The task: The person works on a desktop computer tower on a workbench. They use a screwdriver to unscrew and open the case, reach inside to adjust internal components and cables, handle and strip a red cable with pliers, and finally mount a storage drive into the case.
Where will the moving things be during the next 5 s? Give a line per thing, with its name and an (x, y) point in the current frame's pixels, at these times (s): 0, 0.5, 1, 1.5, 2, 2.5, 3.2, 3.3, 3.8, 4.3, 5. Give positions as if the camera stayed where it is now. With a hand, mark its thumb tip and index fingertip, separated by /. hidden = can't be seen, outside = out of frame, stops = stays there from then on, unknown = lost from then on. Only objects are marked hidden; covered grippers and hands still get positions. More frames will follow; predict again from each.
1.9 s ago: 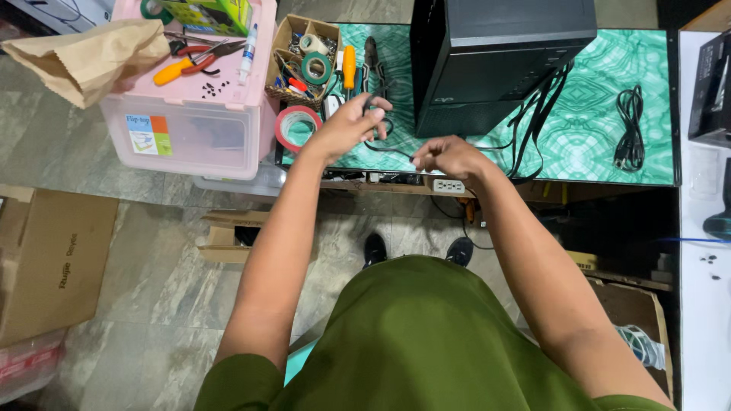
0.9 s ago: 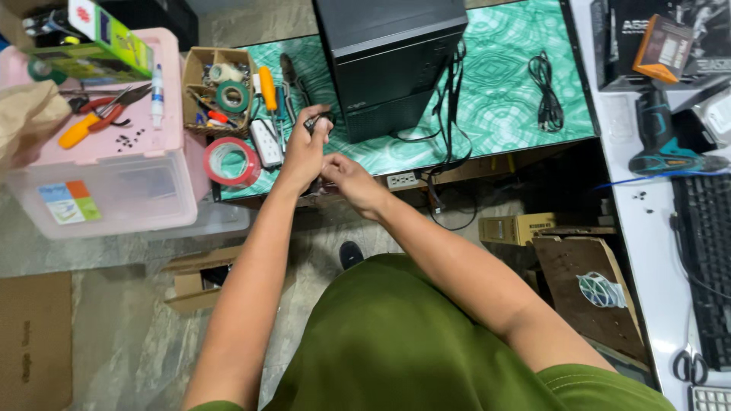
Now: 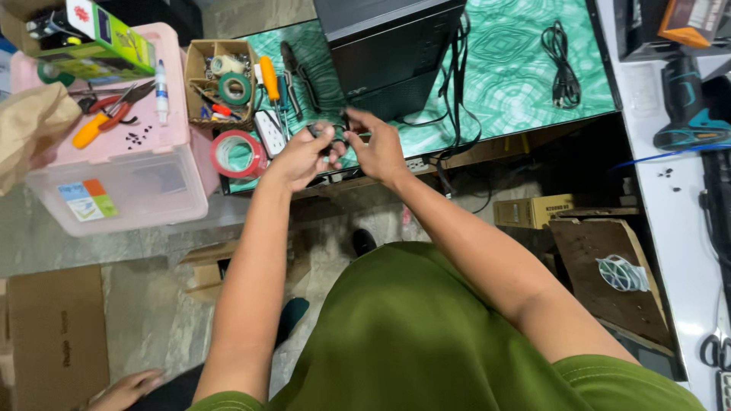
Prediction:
short black data cable: (333, 132) (322, 151) (322, 128) (333, 142) (335, 157) (327, 171) (320, 166) (323, 168) (327, 150) (326, 145) (279, 104)
left hand: (331, 129)/(335, 132) (320, 139)/(331, 138) (323, 127)/(326, 110) (336, 140)/(342, 135) (338, 146)/(339, 139) (326, 154)/(340, 148) (315, 146)/(326, 139) (317, 149)/(330, 142) (330, 141)/(331, 129) (334, 151)/(324, 137) (290, 111)/(272, 90)
right hand: (348, 135)/(347, 111) (347, 164)/(323, 152) (344, 152)/(339, 141) (353, 157)/(354, 133) (342, 174)/(341, 153) (349, 174)/(331, 155) (339, 167)/(326, 156) (340, 166)/(326, 158) (341, 147)/(333, 139) (360, 163)/(351, 166) (553, 111)/(542, 108)

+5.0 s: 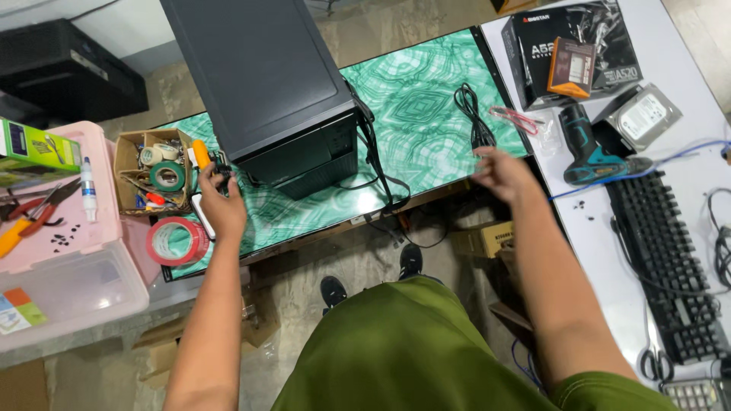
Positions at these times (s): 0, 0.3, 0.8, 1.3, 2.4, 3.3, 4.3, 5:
short black data cable: (222, 176) (234, 195) (249, 197) (263, 180) (318, 156) hidden hidden (263, 161)
black computer tower: (268, 91) (268, 91) (268, 91) (268, 91) (313, 64) (323, 80) (289, 103) (306, 84)
red SATA cable: (516, 119) (512, 118) (501, 128) (453, 99) hidden hidden (385, 136) (422, 67)
small clear plastic bag: (521, 121) (512, 118) (501, 128) (454, 99) hidden hidden (385, 136) (424, 64)
left hand: (235, 181)/(213, 163) (244, 201)/(234, 184) (254, 201)/(240, 183) (249, 168)/(245, 154) (315, 140)/(317, 135) (304, 141)/(291, 130) (213, 121)/(223, 115) (294, 128)/(263, 116)
right hand: (481, 152)/(471, 150) (517, 123)/(525, 101) (509, 137)/(515, 127) (467, 100)/(469, 99) (429, 119)/(424, 113) (453, 43)/(464, 29) (386, 128)/(387, 123) (411, 86)/(436, 49)

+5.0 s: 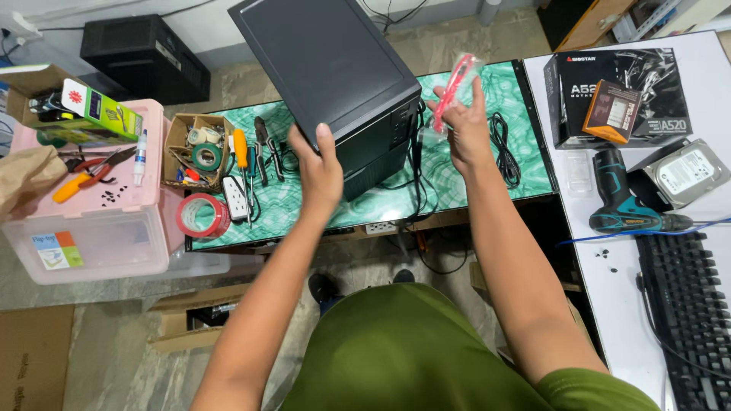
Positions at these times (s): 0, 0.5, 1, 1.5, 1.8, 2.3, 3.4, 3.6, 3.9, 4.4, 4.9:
red SATA cable: (452, 91) (462, 168) (347, 213) (302, 230) (302, 227) (301, 210) (300, 197) (298, 212) (298, 225) (303, 211) (302, 184)
small clear plastic bag: (455, 89) (464, 168) (337, 217) (281, 237) (279, 234) (277, 218) (280, 203) (278, 218) (278, 231) (274, 221) (218, 205)
left hand: (321, 131)/(297, 116) (417, 187)/(414, 181) (345, 213)/(339, 209) (297, 230)/(289, 224) (295, 229)/(293, 228) (296, 203)/(298, 206) (297, 198)/(302, 193) (300, 204)/(308, 202) (303, 210)/(313, 220) (285, 211)/(290, 225) (221, 202)/(222, 210)
right hand: (443, 109)/(473, 78) (446, 178)/(451, 169) (362, 222)/(364, 222) (306, 231)/(312, 229) (307, 223)/(309, 225) (303, 210)/(311, 210) (316, 189)/(310, 185) (310, 198)/(309, 192) (311, 204)/(311, 196) (329, 189)/(329, 191) (344, 168)/(349, 168)

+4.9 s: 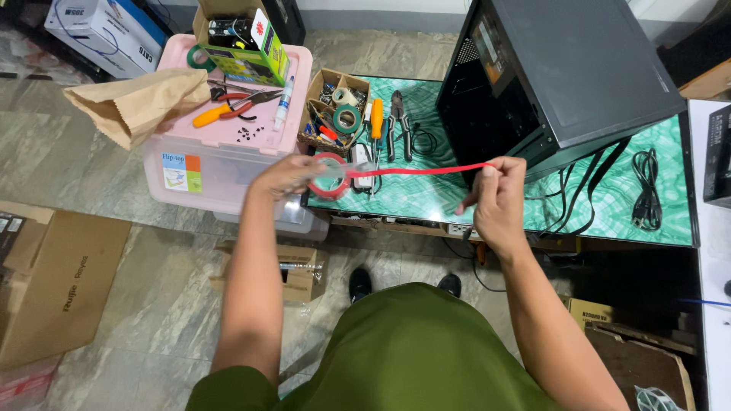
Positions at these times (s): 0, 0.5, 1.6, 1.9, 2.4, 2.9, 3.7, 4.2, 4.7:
black computer tower: (551, 86) (551, 86) (551, 86) (551, 86) (551, 86) (484, 94) (449, 100) stops
red SATA cable: (423, 171) (470, 203) (417, 202) (498, 190) (562, 171) (441, 200) (483, 235) (505, 199) (492, 188)
small clear plastic bag: (340, 171) (314, 107) (321, 133) stops
long orange-handled screwdriver: (376, 129) (376, 129) (369, 131) (366, 127) (422, 124) (402, 144) (503, 196) (506, 254) (487, 234)
left hand: (326, 168)/(322, 175) (295, 123)/(297, 133) (374, 157)/(372, 157) (370, 158)/(369, 157) (386, 147)/(398, 135) (355, 105)/(351, 93) (440, 188)/(442, 177) (506, 210)/(510, 205) (496, 193)/(501, 197)
right hand: (487, 168)/(488, 168) (512, 171)/(514, 167) (433, 211)/(438, 194) (524, 220)/(526, 218) (594, 146)/(582, 151) (465, 174)/(464, 175) (529, 199)/(519, 200) (516, 215)/(510, 213) (496, 213)/(492, 215)

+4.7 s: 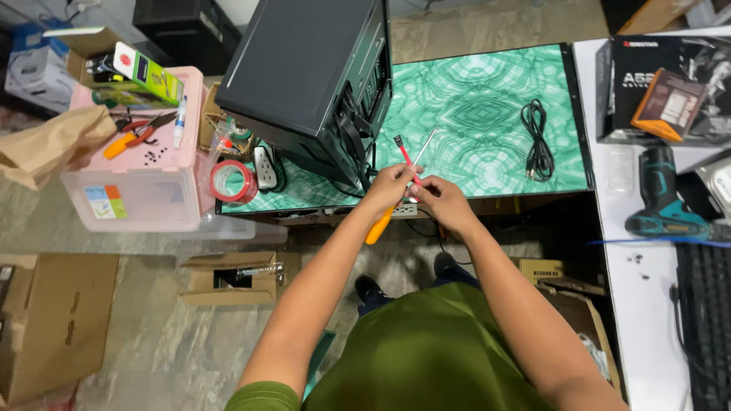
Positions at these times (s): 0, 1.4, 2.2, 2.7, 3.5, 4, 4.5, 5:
red SATA cable: (409, 163) (403, 153) (446, 136) (418, 147) (415, 135) (419, 147) (428, 157) (439, 145)
long orange-handled screwdriver: (388, 209) (385, 189) (402, 195) (363, 191) (395, 188) (394, 193) (372, 196) (396, 186)
left hand: (414, 168)/(423, 170) (403, 148)/(411, 150) (437, 170)/(441, 179) (399, 154)/(395, 143) (410, 136)/(397, 125) (413, 141)/(422, 142) (431, 170)/(421, 175) (455, 161)/(454, 154)
right hand: (413, 187)/(412, 189) (409, 165)/(405, 165) (446, 131)/(431, 141) (435, 135)/(435, 147) (428, 151)/(420, 148) (438, 161)/(432, 161) (448, 100)/(441, 114) (433, 156)/(440, 179)

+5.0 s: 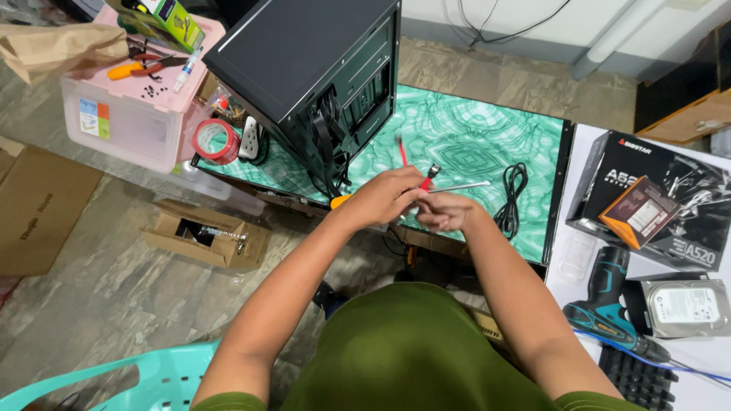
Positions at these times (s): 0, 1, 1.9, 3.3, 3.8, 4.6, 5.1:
red SATA cable: (417, 177) (391, 167) (416, 194) (407, 160) (399, 162) (408, 165) (427, 175)
left hand: (422, 196)/(424, 189) (383, 161)/(393, 157) (410, 194)/(417, 192) (398, 169)/(400, 172) (394, 162)/(403, 162) (406, 170)/(408, 164) (409, 200)/(414, 190)
right hand: (413, 186)/(411, 209) (409, 186)/(402, 181) (433, 176)/(421, 183) (417, 173)/(413, 156) (422, 177)/(410, 169) (427, 170)/(417, 175) (437, 165)/(424, 172)

